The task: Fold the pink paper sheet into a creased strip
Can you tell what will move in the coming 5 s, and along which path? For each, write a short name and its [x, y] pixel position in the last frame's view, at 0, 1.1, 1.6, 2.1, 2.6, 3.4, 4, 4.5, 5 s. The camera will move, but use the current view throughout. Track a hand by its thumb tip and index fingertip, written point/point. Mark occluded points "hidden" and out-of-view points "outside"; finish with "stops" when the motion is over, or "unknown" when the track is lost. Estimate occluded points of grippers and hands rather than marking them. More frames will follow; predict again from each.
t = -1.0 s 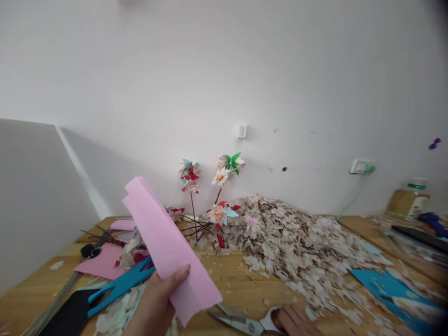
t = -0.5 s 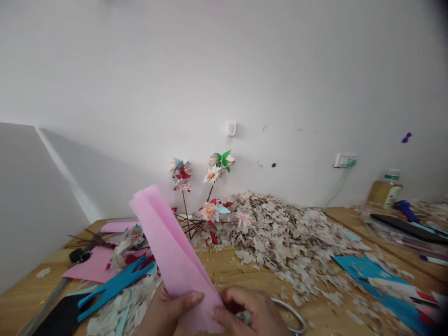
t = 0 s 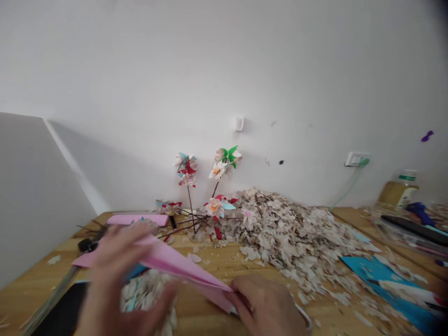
pink paper sheet: [171, 261] [221, 321] [223, 307] [226, 283] [219, 276] [217, 282] [219, 291] [223, 297] [219, 303]
left hand: [176, 266]/[158, 237] [195, 298]/[195, 311] [162, 273]/[155, 286] [171, 263]/[173, 234] [175, 263]/[172, 230] [188, 260]/[179, 244] [200, 270]/[193, 257] [203, 266]/[200, 266] [204, 265]/[213, 276]
right hand: [235, 290]/[234, 301] [250, 297]/[257, 319] [273, 285]/[280, 300] [267, 269]/[273, 279] [260, 268]/[265, 277] [249, 285]/[239, 244] [236, 301]/[215, 270] [237, 303]/[211, 266] [243, 284]/[223, 261]

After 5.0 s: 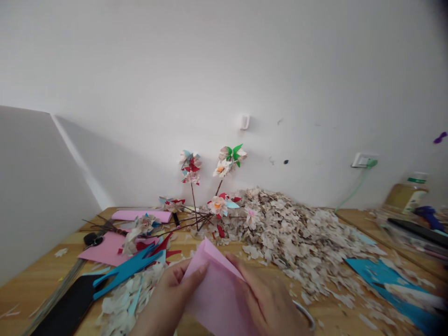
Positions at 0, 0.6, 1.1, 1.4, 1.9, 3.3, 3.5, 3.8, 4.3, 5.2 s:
pink paper sheet: [224, 301] [227, 302] [233, 307] [235, 306] [223, 326] [221, 319] [218, 325] [214, 296] [226, 280] [192, 258]
left hand: [210, 262]/[218, 274] [200, 257]/[211, 264] [207, 267]/[211, 278] [203, 270]/[209, 261] [213, 299]/[218, 308] [220, 300]/[225, 306] [216, 295]/[218, 309] [186, 275]/[186, 287] [142, 232]/[140, 235] [205, 265]/[214, 263]
right hand: [248, 282]/[228, 259] [242, 286]/[221, 262] [241, 291]/[235, 275] [243, 281]/[251, 300] [233, 310]/[239, 321] [244, 298]/[254, 315] [245, 295]/[251, 310] [263, 273]/[262, 286] [274, 257]/[275, 270] [230, 277]/[226, 292]

